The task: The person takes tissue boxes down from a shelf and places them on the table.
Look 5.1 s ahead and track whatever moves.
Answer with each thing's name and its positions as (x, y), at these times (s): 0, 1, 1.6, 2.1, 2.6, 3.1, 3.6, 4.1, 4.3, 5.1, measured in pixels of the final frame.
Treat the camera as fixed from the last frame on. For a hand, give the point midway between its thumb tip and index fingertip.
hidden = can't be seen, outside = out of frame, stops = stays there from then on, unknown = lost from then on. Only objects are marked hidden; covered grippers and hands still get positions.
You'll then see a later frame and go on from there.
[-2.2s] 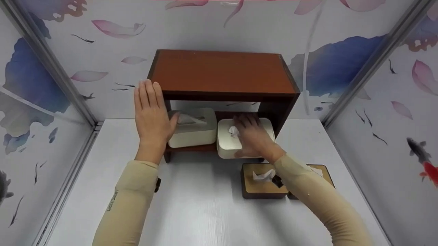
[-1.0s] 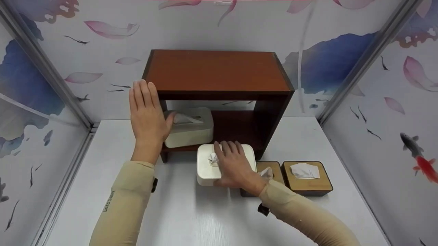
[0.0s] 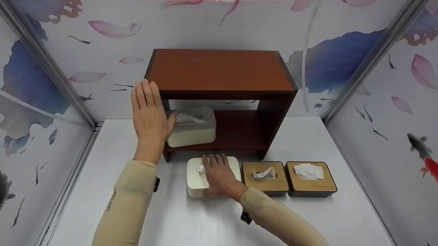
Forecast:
right hand: (207, 174) (208, 174) (208, 175) (223, 163) (254, 141) (285, 133) (303, 100) (289, 92) stops

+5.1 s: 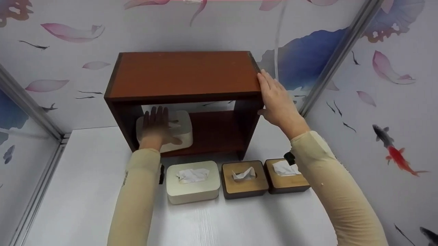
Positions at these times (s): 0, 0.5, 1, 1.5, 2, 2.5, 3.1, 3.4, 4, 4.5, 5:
cream white tissue box: (165, 131) (165, 131) (171, 133) (179, 135) (182, 146) (167, 162) (133, 177) (125, 181) (130, 189) (135, 190) (134, 190)
left hand: (178, 125) (179, 128) (184, 130) (193, 131) (196, 144) (181, 159) (150, 174) (141, 178) (144, 186) (148, 187) (148, 188)

